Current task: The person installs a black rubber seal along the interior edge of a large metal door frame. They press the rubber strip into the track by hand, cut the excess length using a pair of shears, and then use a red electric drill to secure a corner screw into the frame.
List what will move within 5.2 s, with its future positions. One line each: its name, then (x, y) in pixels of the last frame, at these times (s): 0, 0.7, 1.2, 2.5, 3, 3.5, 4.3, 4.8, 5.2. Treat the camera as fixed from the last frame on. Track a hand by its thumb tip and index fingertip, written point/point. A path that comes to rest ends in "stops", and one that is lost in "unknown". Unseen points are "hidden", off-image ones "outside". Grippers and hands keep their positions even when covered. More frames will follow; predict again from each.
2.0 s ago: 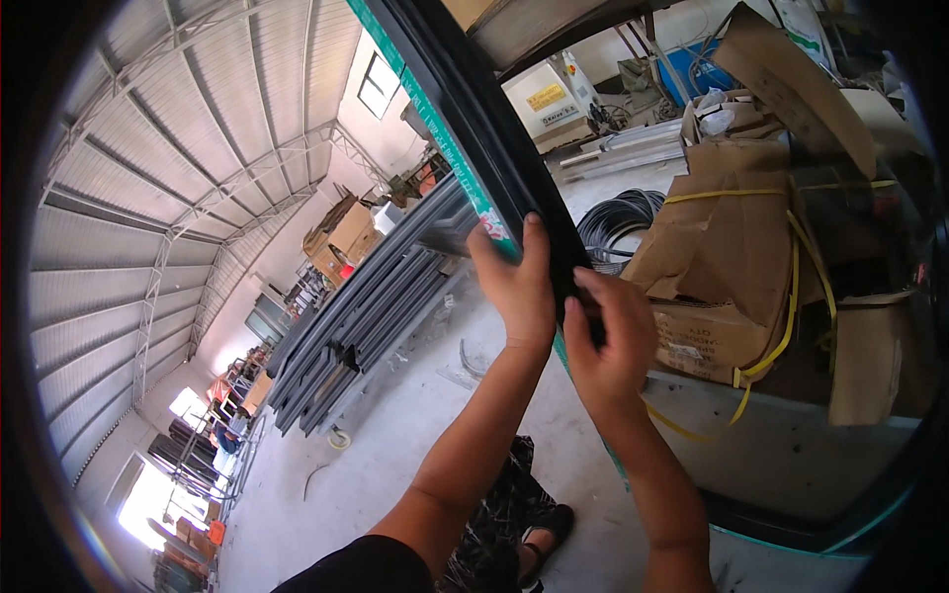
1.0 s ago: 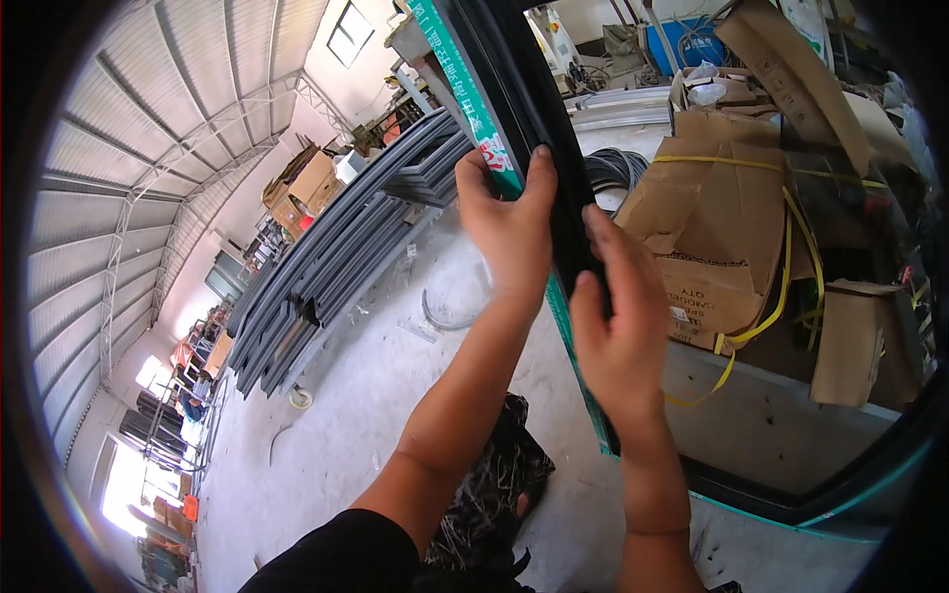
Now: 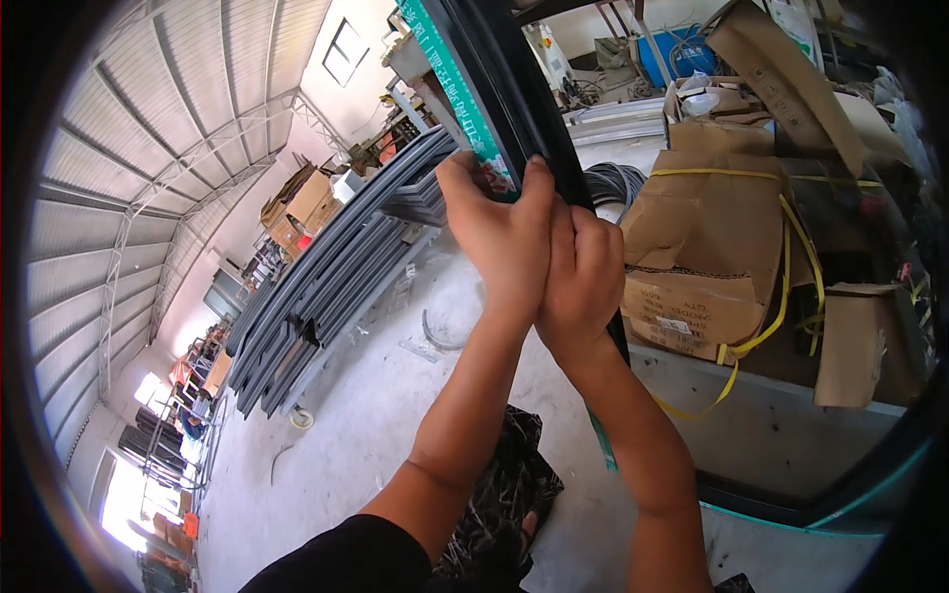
black rubber seal strip: (546, 170) (569, 282) (554, 288) (554, 301) (539, 276) (567, 294) (571, 259) (592, 274) (591, 263)
left hand: (537, 165)/(486, 162) (570, 252)/(525, 232) (555, 272)/(522, 253) (557, 298)/(531, 276) (558, 294)/(536, 260) (567, 332)/(540, 263) (582, 326)/(593, 320) (568, 318)/(591, 315) (566, 313)/(593, 313)
right hand: (551, 234)/(559, 200) (607, 362)/(621, 349) (590, 351)/(605, 340) (583, 351)/(592, 337) (558, 341)/(583, 321) (568, 347)/(596, 332) (592, 331)/(601, 332) (581, 332)/(605, 323) (579, 327)/(605, 321)

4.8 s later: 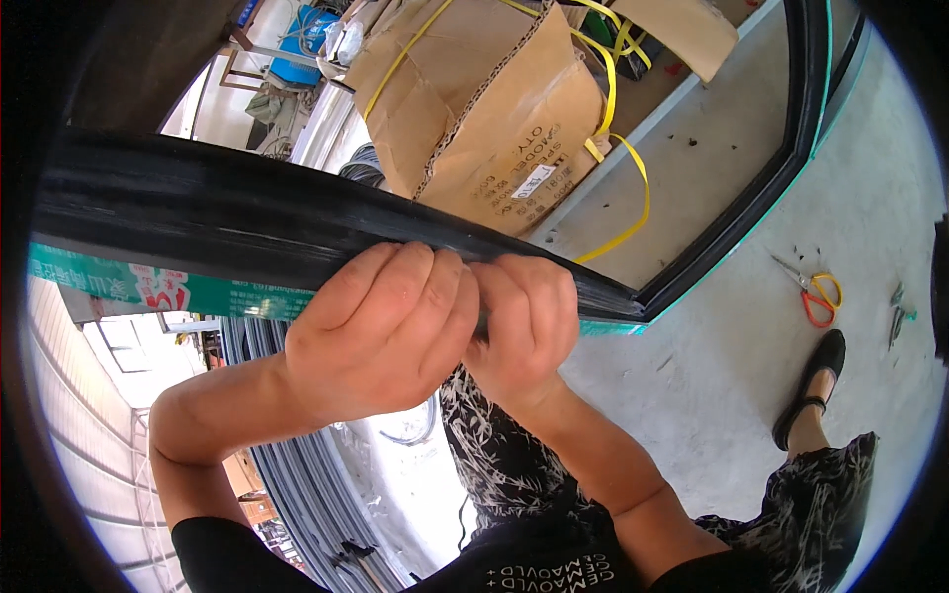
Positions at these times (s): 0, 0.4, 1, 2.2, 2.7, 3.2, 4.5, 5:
black rubber seal strip: (400, 245) (387, 234) (327, 207) (437, 260) (454, 276) (450, 282) (503, 293) (499, 290)
left hand: (441, 312)/(454, 278) (433, 310)/(453, 274) (390, 309)/(411, 265) (537, 335)/(560, 300) (563, 300)/(571, 292) (561, 305)/(566, 300) (575, 326)/(585, 300) (572, 325)/(581, 301)
right hand: (473, 301)/(479, 263) (465, 300)/(475, 261) (434, 288)/(451, 246) (619, 307)/(619, 292) (604, 316)/(604, 299) (589, 306)/(590, 290) (576, 325)/(592, 299) (580, 330)/(597, 301)

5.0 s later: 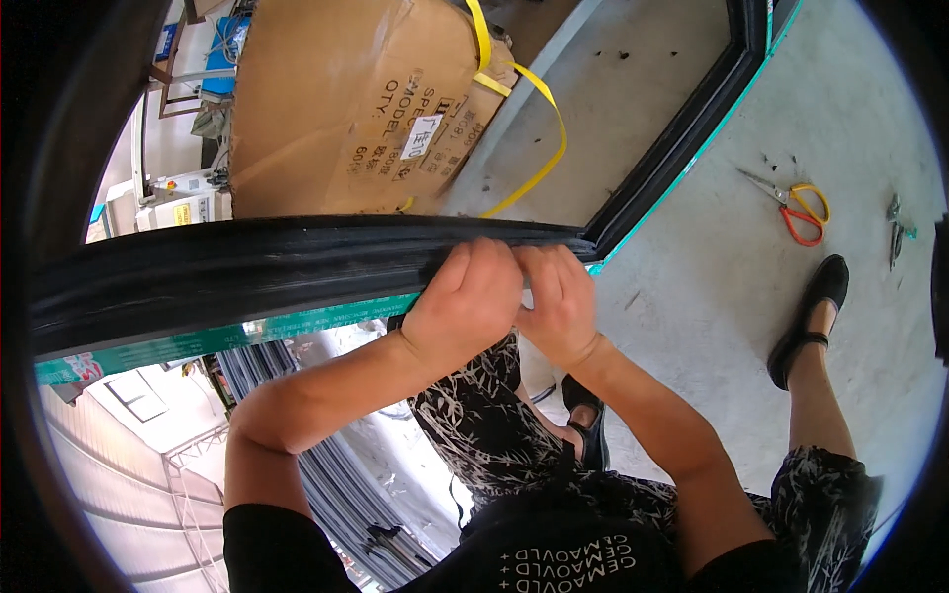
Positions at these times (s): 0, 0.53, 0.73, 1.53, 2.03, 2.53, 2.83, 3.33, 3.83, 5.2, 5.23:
scissors with red and yellow handles: (790, 203) (790, 203) (790, 203) (790, 203) (790, 203) (790, 203) (790, 203) (790, 203) (780, 201) (465, 222) (459, 223)
black rubber seal strip: (415, 261) (411, 262) (409, 263) (406, 268) (445, 276) (477, 280) (478, 276) (475, 265) (401, 271) stops
left hand: (495, 285)/(499, 257) (489, 285)/(495, 254) (486, 286)/(494, 256) (516, 271)/(484, 258) (530, 262)/(515, 263) (521, 267)/(498, 277) (519, 268)/(499, 278) (522, 259)/(501, 270) (524, 249)/(512, 271) stops
right hand: (511, 288)/(519, 254) (511, 291)/(532, 248) (511, 291)/(529, 248) (527, 304)/(534, 270) (549, 336)/(542, 309) (577, 256)/(565, 242) (576, 255)/(575, 239) (589, 233)/(591, 218) (811, 229)/(797, 202) (512, 97)/(503, 188) (510, 108)/(500, 194)

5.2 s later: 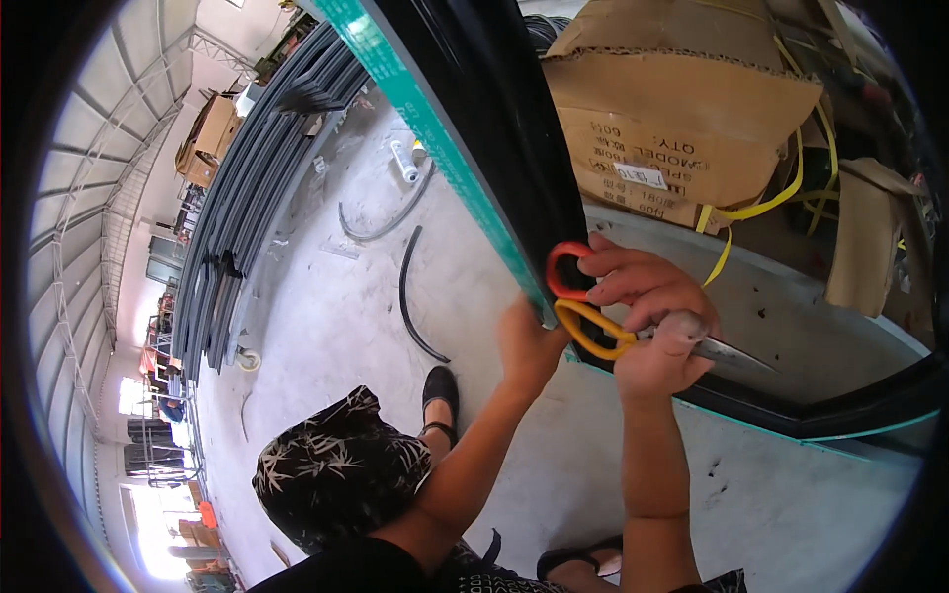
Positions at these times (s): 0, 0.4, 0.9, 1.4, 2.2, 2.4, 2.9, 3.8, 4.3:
scissors with red and yellow handles: (635, 323) (645, 291) (635, 309) (663, 329) (659, 297) (661, 278) (649, 297) (657, 291) (686, 322)
right hand: (724, 330)/(647, 314) (728, 313)/(657, 310) (733, 312)/(656, 300) (741, 326)/(677, 328) (664, 267)/(671, 235) (655, 232)/(642, 218) (678, 257)/(634, 243) (686, 249)/(646, 256) (740, 312)/(695, 282)

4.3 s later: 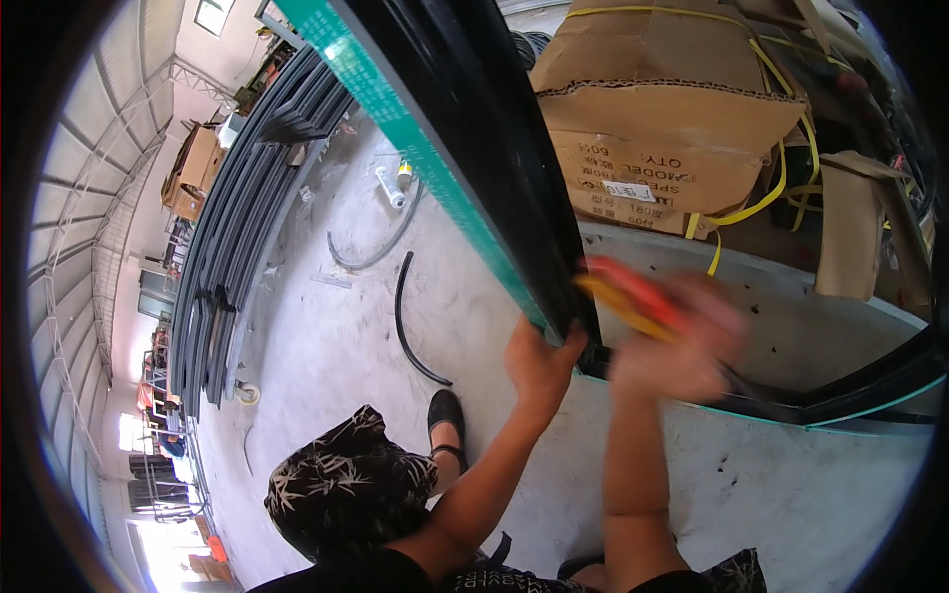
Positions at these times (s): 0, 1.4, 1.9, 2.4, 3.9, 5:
scissors with red and yellow handles: (664, 322) (629, 301) (660, 298) (611, 461) (604, 474) (604, 474)
black rubber seal strip: (512, 200) (512, 200) (512, 200) (512, 200) (580, 322) (566, 292)
left hand: (577, 326)/(552, 311) (576, 324)/(550, 311) (576, 325)/(546, 310) (567, 327)/(545, 308) (554, 362)/(533, 345) (568, 360)/(557, 344)
right hand: (717, 307)/(672, 284) (646, 242)/(621, 257) (660, 240)/(638, 261) (606, 456)/(620, 447) (562, 364)/(590, 369) (573, 358)/(566, 328)

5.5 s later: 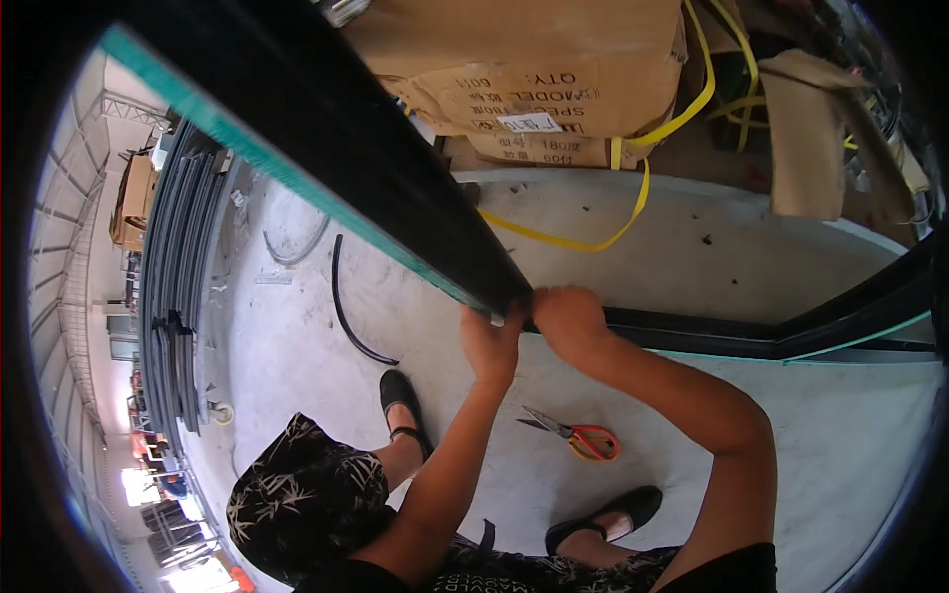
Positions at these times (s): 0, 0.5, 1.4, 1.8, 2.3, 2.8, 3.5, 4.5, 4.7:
scissors with red and yellow handles: (574, 434) (568, 423) (586, 311) (579, 313) (606, 402) stops
red and black cordless drill: hidden (823, 23) (823, 23) (823, 23) (823, 23) (816, 30) hidden (561, 385) (574, 395)
black rubber seal strip: (437, 222) (391, 184) stops
right hand: (543, 319)/(547, 308) (573, 436)/(578, 429) (575, 274)/(575, 301) (579, 275)/(574, 303) (632, 317)/(631, 298) (831, 64)/(849, 65) unknown

